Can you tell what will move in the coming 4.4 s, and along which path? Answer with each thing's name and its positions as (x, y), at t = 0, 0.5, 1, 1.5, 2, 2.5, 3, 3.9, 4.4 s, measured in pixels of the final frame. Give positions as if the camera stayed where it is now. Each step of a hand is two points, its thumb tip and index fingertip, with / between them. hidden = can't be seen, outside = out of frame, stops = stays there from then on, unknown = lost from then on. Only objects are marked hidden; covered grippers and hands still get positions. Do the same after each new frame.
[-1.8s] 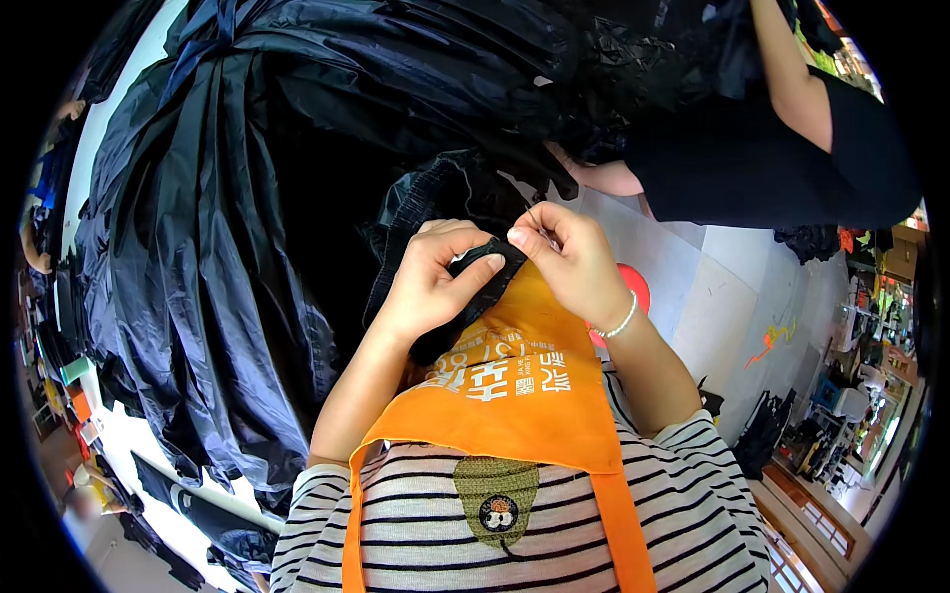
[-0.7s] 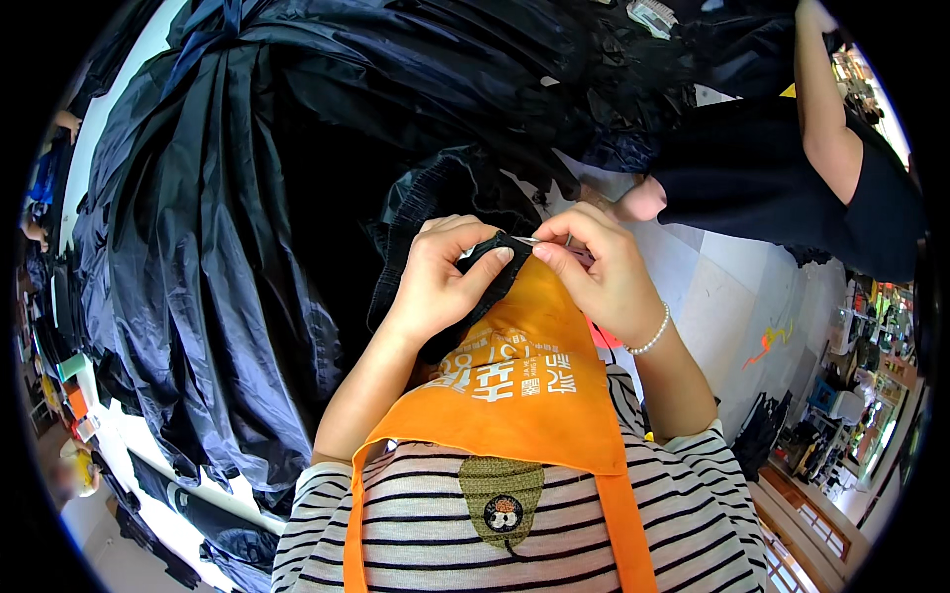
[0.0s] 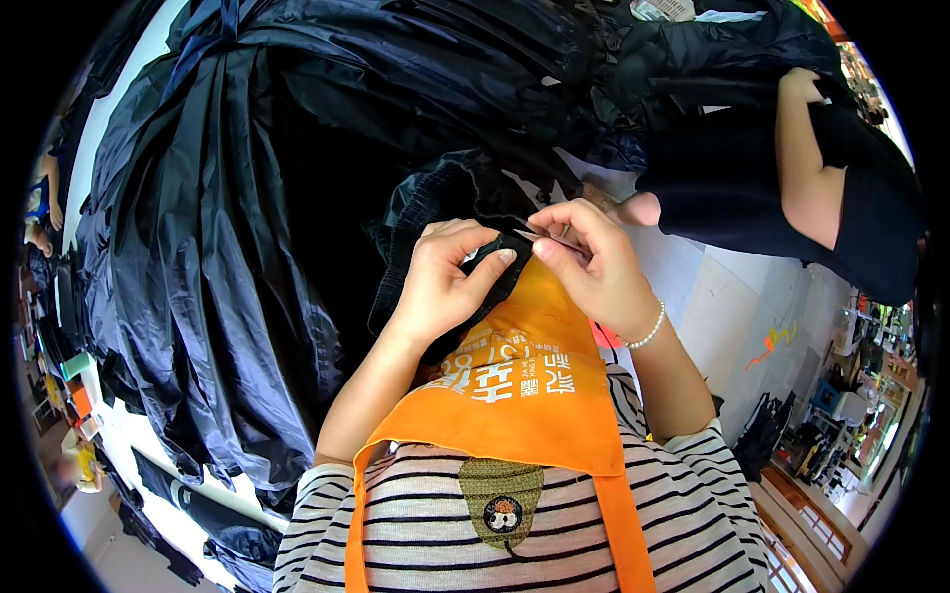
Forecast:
thread snips: (543, 239) (569, 216) (548, 230) (533, 247) (541, 238) (559, 232) (563, 246) (567, 211) (477, 185)
black garment with elastic band: (453, 245) (454, 243) (455, 246) (458, 246) (453, 245) (458, 244) (461, 242) (463, 230) (402, 220)
left hand: (508, 259)/(502, 247) (501, 254)/(491, 249) (510, 254)/(489, 257) (512, 253)/(490, 249) (508, 262)/(493, 248) (508, 268)/(498, 258) (506, 268)/(500, 255) (465, 222)/(470, 218) (407, 276)/(409, 215)
right hand: (534, 247)/(542, 231) (548, 219)/(557, 218) (524, 225)/(535, 211) (528, 257)/(540, 241) (523, 247)/(525, 244) (532, 245)/(533, 245) (525, 243)/(535, 249) (541, 236)/(524, 187) (456, 205)/(450, 192)

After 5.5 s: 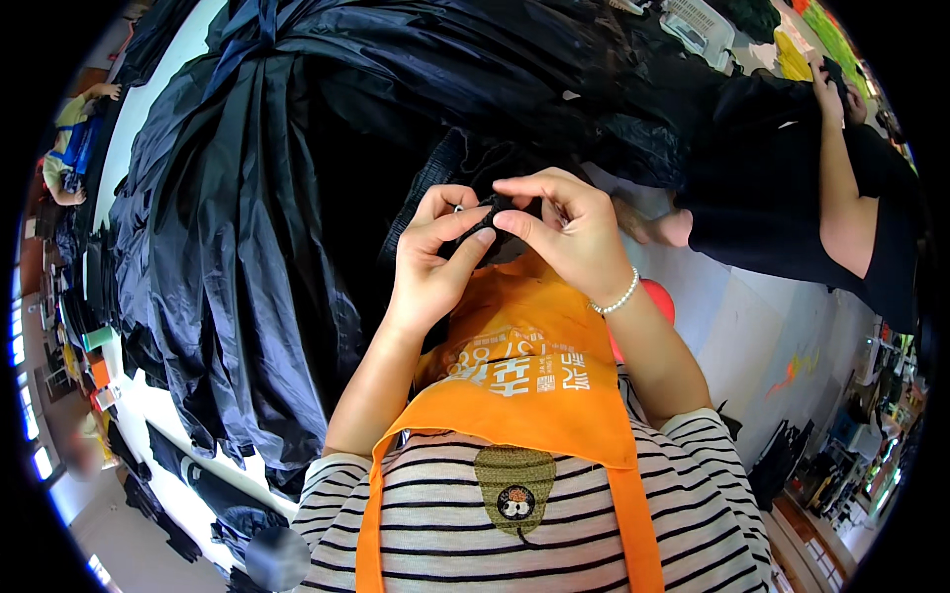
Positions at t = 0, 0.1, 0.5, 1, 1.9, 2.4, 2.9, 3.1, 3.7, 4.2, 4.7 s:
thread snips: (561, 216) (563, 207) (579, 208) (555, 212) (514, 211) (566, 225) (546, 220) (538, 219) (517, 215) (561, 226) (620, 242)
black garment with elastic band: (478, 196) (478, 199) (475, 209) (474, 200) (478, 207) (447, 281) (421, 348) hidden hidden hidden hidden
black garment with elastic band: hidden hidden hidden hidden hidden hidden (512, 216) (528, 203) (531, 245) (548, 216) (527, 224)
left hand: (485, 237)/(497, 215) (491, 240)/(501, 216) (479, 228)/(489, 209) (467, 217)/(478, 200) (478, 228)/(492, 212) (423, 386)/(432, 380) (440, 268)/(451, 275) (418, 341)/(407, 331) (515, 301)/(504, 263) (493, 185)/(507, 194) (461, 157)/(504, 175)
right hand: (502, 224)/(505, 205) (503, 217)/(508, 206) (545, 186)/(540, 189) (523, 205)/(528, 186) (504, 217)/(514, 203) (523, 235)/(540, 185) (448, 338)/(429, 311) (524, 238)/(535, 211) (488, 235)/(489, 231) (567, 296)/(578, 236) (588, 220)/(590, 210)

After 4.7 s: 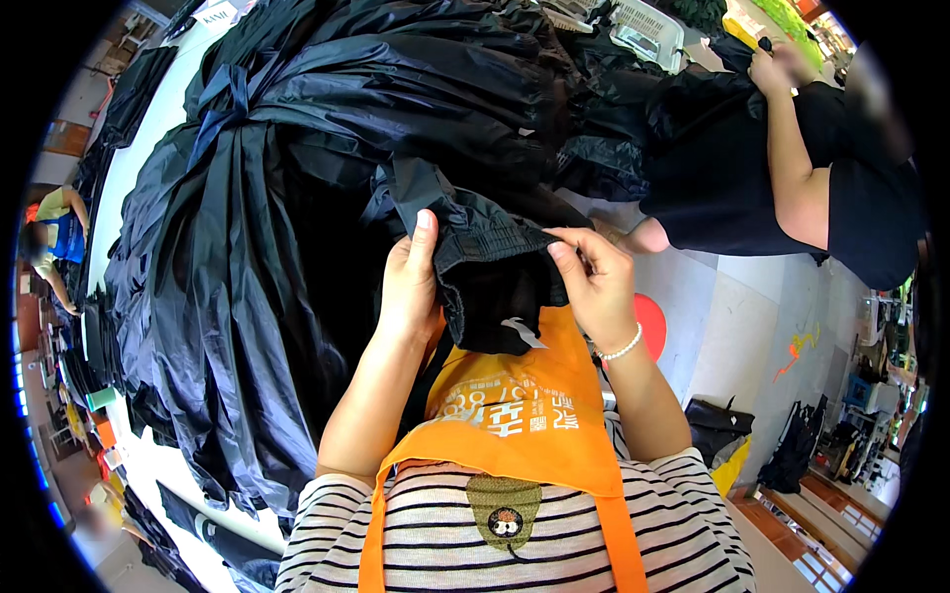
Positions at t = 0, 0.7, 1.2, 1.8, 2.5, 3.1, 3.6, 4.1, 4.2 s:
thread snips: (583, 261) hidden hidden (492, 158) (557, 242) (561, 234) (559, 245) (536, 248) (539, 244)
black garment with elastic band: (482, 259) (441, 259) (444, 271) (474, 236) (502, 256) (498, 249) (498, 240) (496, 246) (493, 245)
left hand: (422, 207)/(466, 216) (404, 266)/(379, 196) (411, 306)/(443, 283) (473, 278)/(470, 254) (500, 280)/(500, 270) (502, 275)/(498, 272) (490, 264)/(492, 255) (501, 271)/(502, 261) (500, 273)/(503, 261)
right hand: (549, 246)/(550, 236) (495, 268)/(486, 241) (493, 229)/(503, 236) (451, 177)/(472, 210) (509, 245)/(515, 240) (519, 244)/(520, 241) (549, 259)/(558, 238) (524, 261)/(540, 245) (530, 257)/(543, 243)

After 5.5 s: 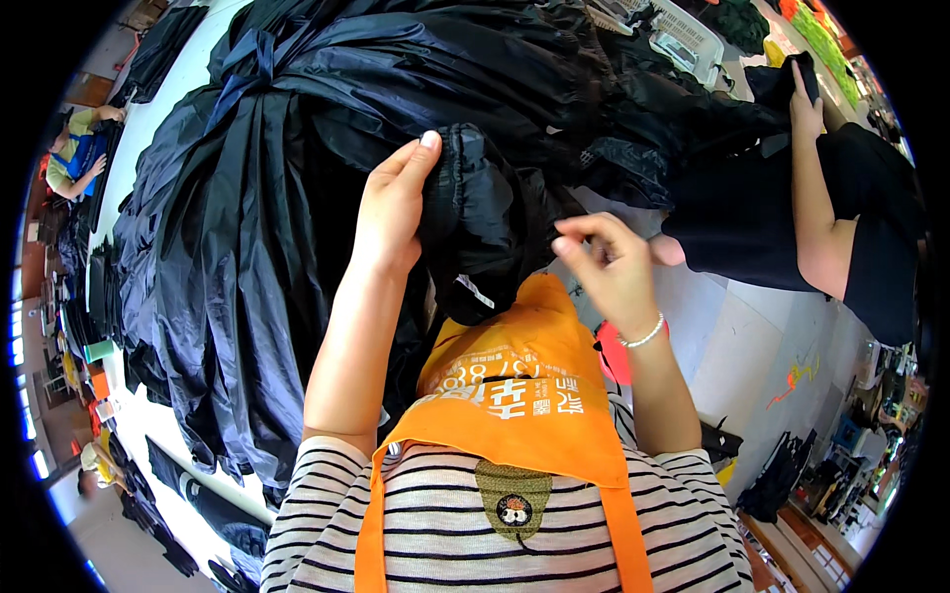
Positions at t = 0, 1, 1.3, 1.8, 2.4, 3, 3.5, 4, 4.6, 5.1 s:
thread snips: (597, 249) (635, 260) (632, 210) (596, 255) (608, 263) (601, 270) (660, 230) (614, 246) (610, 242) (583, 247)
black garment with elastic band: (482, 222) (558, 248) (556, 242) (545, 201) (554, 249) (551, 259) (553, 247) (551, 255) (552, 259) (547, 266)
left hand: (431, 135)/(459, 145) (542, 190)/(525, 165) (552, 216)/(536, 193) (536, 117)/(512, 108) (560, 272)/(557, 226) (557, 277)/(559, 252) (544, 248)/(547, 236) (547, 240)/(540, 241) (551, 248)/(538, 244) (555, 257)/(534, 256)
right hand: (559, 244)/(565, 232) (591, 260)/(574, 215) (607, 199)/(585, 180) (561, 258)/(563, 250) (569, 262)/(566, 249) (572, 251)/(581, 248) (623, 210)/(621, 211) (573, 242)/(583, 222) (581, 232)/(590, 227) (573, 229)/(575, 224)

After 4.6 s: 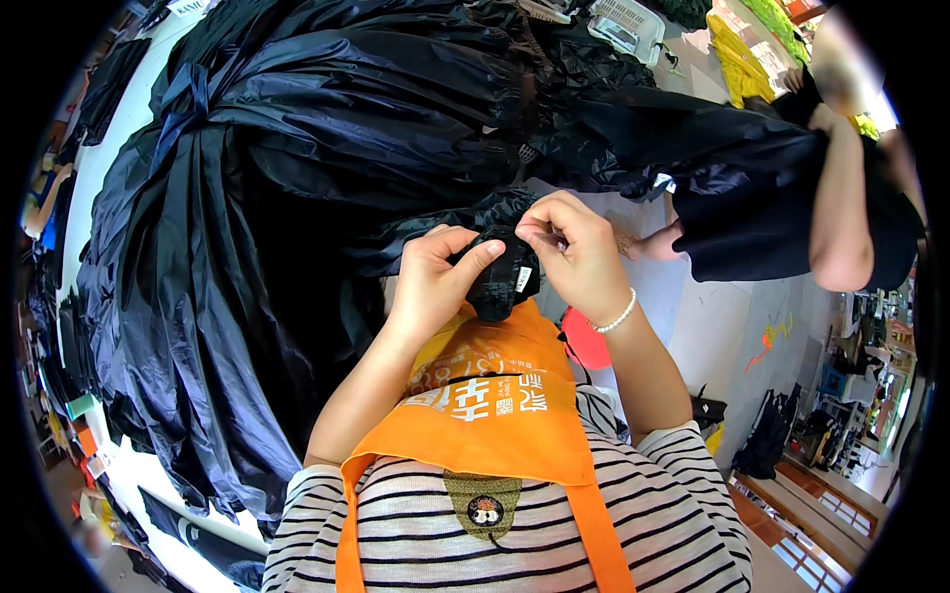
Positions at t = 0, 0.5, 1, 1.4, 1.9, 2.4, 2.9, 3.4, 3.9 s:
thread snips: (555, 236) (529, 243) (546, 239) (560, 249) (543, 243) (533, 247) (566, 225) hidden hidden
black garment with elastic band: (499, 259) (494, 267) (497, 262) (499, 260) (500, 263) (499, 266) (496, 263) (362, 295) (362, 371)
left hand: (496, 249)/(483, 247) (501, 257)/(481, 259) (511, 274)/(496, 258) (500, 249)/(489, 243) (505, 254)/(492, 244) (507, 265)/(492, 252) (498, 255)/(492, 251) (220, 321)/(255, 311) (398, 326)/(404, 304)
right hand: (524, 229)/(533, 223) (516, 227)/(517, 222) (510, 228)/(522, 226) (549, 256)/(552, 242) (536, 255)/(539, 238) (527, 255)/(527, 237) (530, 213)/(530, 218) (457, 328)/(441, 280) (382, 420)/(374, 412)

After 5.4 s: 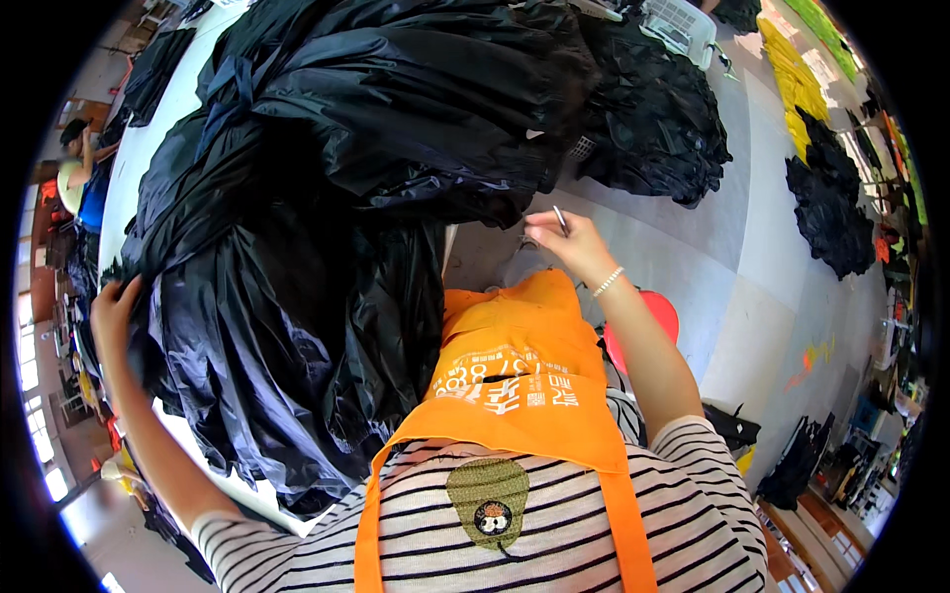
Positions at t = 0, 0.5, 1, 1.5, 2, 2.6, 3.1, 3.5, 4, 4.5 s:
thread snips: (560, 221) (538, 110) (550, 187) (523, 262) (467, 248) (458, 248) (555, 235) (551, 231) (490, 231) (547, 120)
black garment with elastic band: (482, 185) (474, 163) (512, 244) (474, 262) (445, 250) (436, 249) (482, 246) (441, 237) (419, 226) (397, 191)
left hand: (140, 273)/(136, 277) (465, 246)/(466, 231) (456, 251)/(471, 240) (450, 269)/(454, 263) (458, 266)/(459, 258) (460, 267)/(463, 255) (437, 235)/(426, 211) (396, 218)/(425, 211) (429, 264)/(379, 205) (352, 224)/(360, 180)
right hand: (532, 231)/(526, 219) (519, 119)/(522, 122) (520, 204)/(518, 193) (503, 275)/(501, 251) (469, 257)/(472, 241) (459, 253)/(462, 244) (521, 241)/(526, 243) (491, 265)/(493, 209) (457, 227)/(451, 213) (478, 132)/(485, 113)

